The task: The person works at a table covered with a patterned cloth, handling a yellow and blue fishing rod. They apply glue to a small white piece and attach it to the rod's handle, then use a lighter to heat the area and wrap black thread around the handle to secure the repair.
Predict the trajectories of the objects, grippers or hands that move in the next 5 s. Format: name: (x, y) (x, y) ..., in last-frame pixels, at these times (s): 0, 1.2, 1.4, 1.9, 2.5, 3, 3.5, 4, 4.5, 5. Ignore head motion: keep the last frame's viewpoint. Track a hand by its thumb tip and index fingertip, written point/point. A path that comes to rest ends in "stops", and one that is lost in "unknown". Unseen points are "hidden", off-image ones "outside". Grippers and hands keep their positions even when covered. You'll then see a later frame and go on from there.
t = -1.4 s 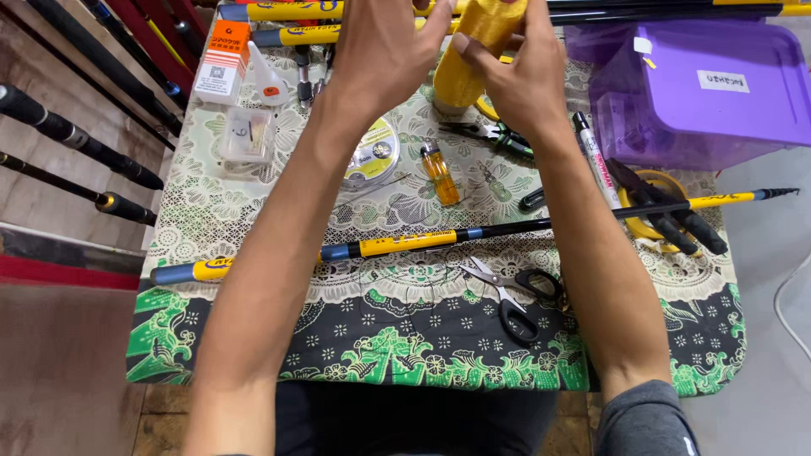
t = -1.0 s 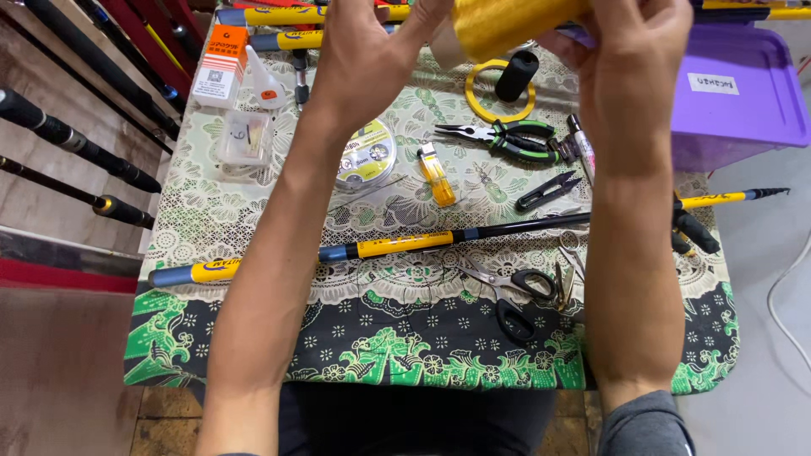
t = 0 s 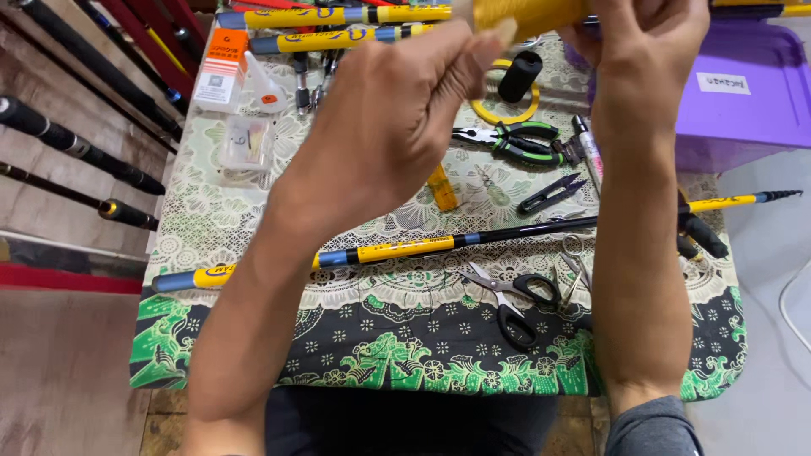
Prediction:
gold thread spool: (526, 13) (481, 39) (475, 27) (470, 65) stops
left hand: (495, 46)/(464, 105) (452, 27)/(461, 99) (461, 106)/(465, 159) (481, 151)/(480, 187) (526, 150)/(502, 187) (506, 187)/(491, 209) (465, 253)/(467, 256) (481, 233)/(478, 243) (611, 241)/(575, 245) (611, 251)/(576, 239)
right hand: outside (454, 68)/(480, 10) (456, 69)/(478, 25) (449, 58)/outside outside outside (591, 179)/(594, 168) (550, 240)/(549, 238) (586, 215)/(601, 165) (631, 256)/(609, 233)

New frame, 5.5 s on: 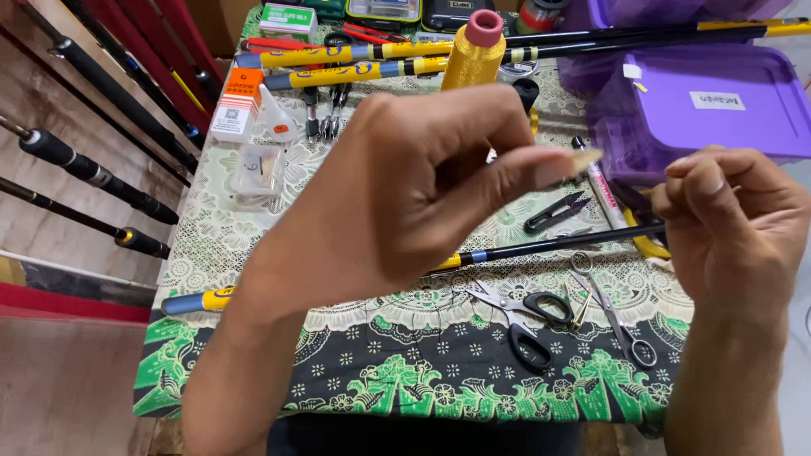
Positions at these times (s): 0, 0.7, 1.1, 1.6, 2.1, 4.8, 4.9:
yellow, blue and black fishing rod: (476, 256) (476, 256) (476, 256) (476, 256) (476, 256) (418, 339) (413, 345)
left hand: (570, 169)/(483, 193) (583, 181)/(545, 196) (587, 172)/(533, 183) (572, 151)/(539, 171) (553, 101)/(534, 155) (240, 404)/(237, 376) (232, 411)/(232, 382)
right hand: (701, 171)/(686, 174) (608, 217)/(571, 211) (625, 206)/(615, 202) (636, 203)/(629, 199) (648, 190)/(639, 190) unknown

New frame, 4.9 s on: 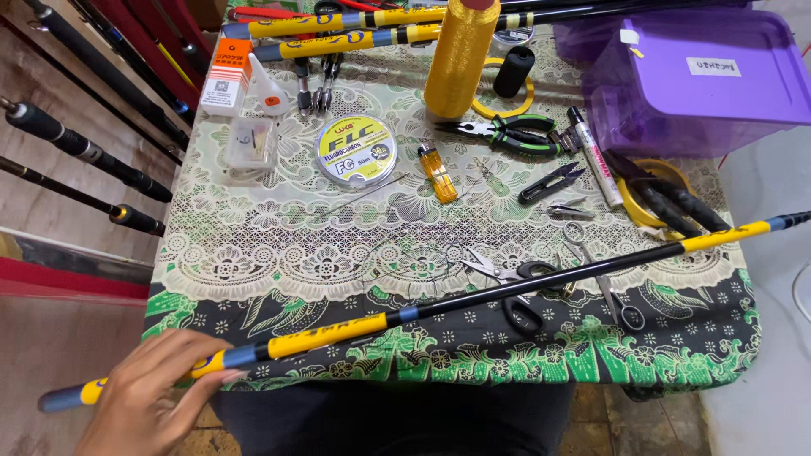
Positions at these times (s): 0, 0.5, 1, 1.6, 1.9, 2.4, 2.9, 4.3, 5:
yellow, blue and black fishing rod: (408, 314) (391, 343) (420, 269) (550, 181) (591, 151) (610, 144) (608, 139) (574, 111) (562, 94)
left hand: (232, 378)/(231, 351) (217, 403)/(222, 383) (279, 385)/(283, 364) (411, 335)/(410, 312) (441, 316)/(440, 296) (449, 319)/(425, 282) (446, 315)/(447, 275) (438, 296)/(447, 324) (434, 290)/(458, 295)

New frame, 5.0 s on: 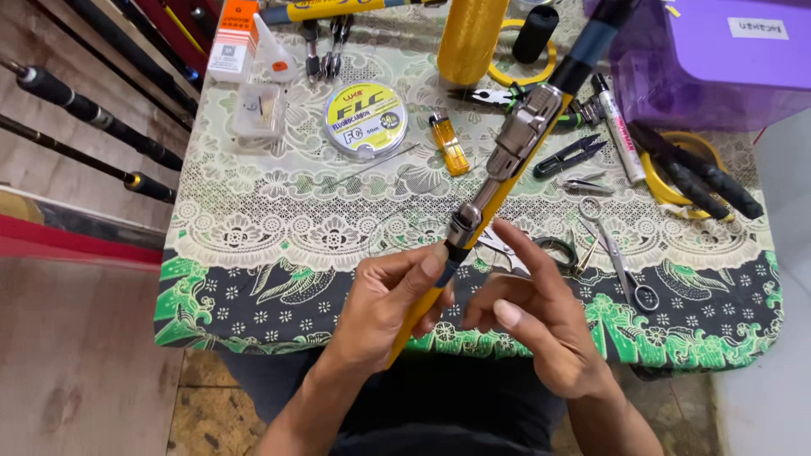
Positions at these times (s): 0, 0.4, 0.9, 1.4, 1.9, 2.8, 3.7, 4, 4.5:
yellow, blue and black fishing rod: (585, 53) (598, 57) (614, 75) (637, 93) (678, 46) (665, 2) (692, 14) (682, 6) (644, 8)
left hand: (438, 261)/(464, 268) (440, 265)/(464, 282) (446, 263)/(469, 272) (450, 259)/(478, 258) (469, 266)/(465, 229) (479, 194)/(480, 177) (490, 182)/(488, 177) (483, 179)/(480, 178) (472, 179)/(466, 175)
right hand: (505, 306)/(498, 223) (495, 285)/(486, 242) (483, 283)/(477, 254) (480, 271)/(476, 242) (491, 248)/(506, 239) (500, 188)/(538, 203) (513, 193)/(556, 212) (530, 191)/(530, 173) (509, 195)/(504, 190)

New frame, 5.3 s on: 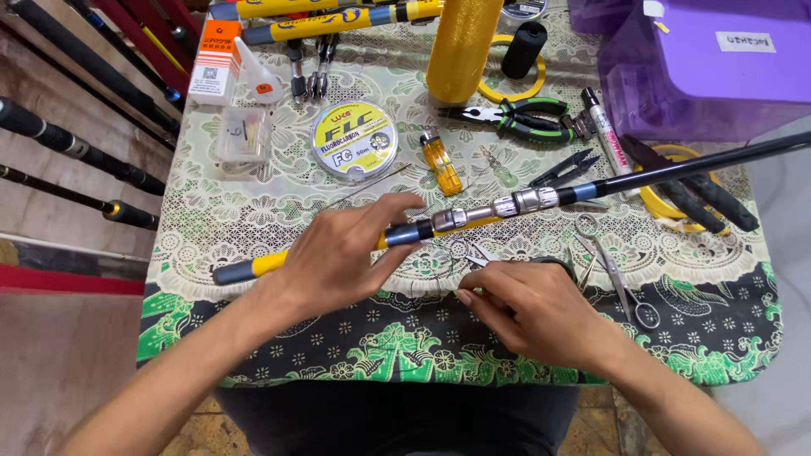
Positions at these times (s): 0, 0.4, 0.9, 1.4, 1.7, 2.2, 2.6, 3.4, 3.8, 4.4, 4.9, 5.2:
yellow, blue and black fishing rod: (584, 193) (568, 185) (555, 201) (545, 202) (538, 202) (521, 201) (532, 195) (529, 187) (527, 182) (516, 181) stops
left hand: (408, 244)/(421, 204) (420, 231)/(433, 189) (417, 243)/(422, 196) (414, 240)/(417, 198) (404, 234)/(414, 196) (396, 231)/(409, 197) (397, 231)/(406, 201) (396, 229)/(400, 192) (390, 222)/(395, 191) (394, 217)/(393, 187) (355, 161)/(354, 144) (268, 77)/(277, 91)
right hand: (466, 291)/(461, 288) (466, 295)/(457, 295) (466, 302)/(472, 296) (455, 296)/(453, 287) (455, 291)/(456, 266) (513, 193)/(507, 179) (508, 142)/(502, 131) (541, 98)/(538, 91) (520, 142)/(511, 134) (507, 190)/(505, 173) stops

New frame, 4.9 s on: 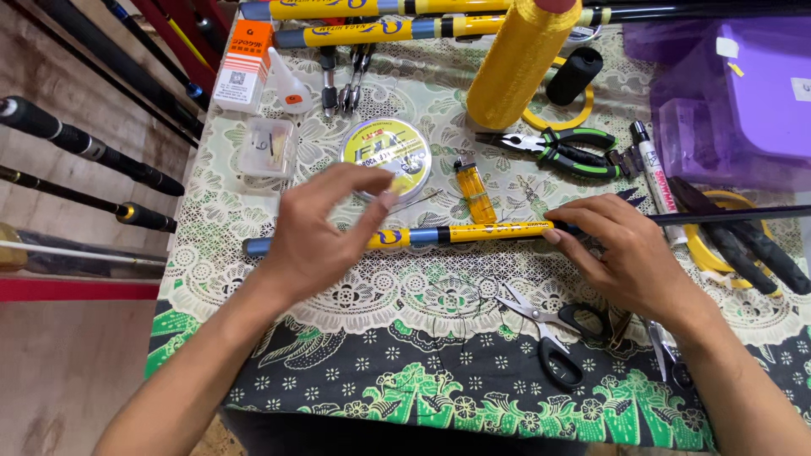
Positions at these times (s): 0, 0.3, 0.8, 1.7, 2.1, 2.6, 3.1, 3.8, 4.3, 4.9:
yellow, blue and black fishing rod: (560, 228) (560, 226) (560, 224) (476, 236) stops
small white glue bottle: (289, 86) (289, 86) (291, 85) (440, 191) (504, 238) (505, 223) (508, 219) (514, 211) (511, 216) (502, 221)
left hand: (395, 203)/(394, 181) (310, 110)/(317, 123) (294, 52)/(258, 35) (460, 198)/(445, 183) (532, 262)/(521, 228) (390, 235)/(396, 203) (424, 242)/(403, 252) (287, 347)/(365, 278) (111, 447)/(229, 361) (333, 300)/(328, 257)
right hand: (550, 237)/(548, 215) (549, 237)/(547, 216) (549, 238)/(547, 215) (548, 245)/(554, 201) (496, 276)/(495, 262) (499, 251)/(498, 234) (504, 246)/(507, 235) (507, 238)/(505, 223) (503, 243)/(511, 235) (495, 251)/(496, 238)

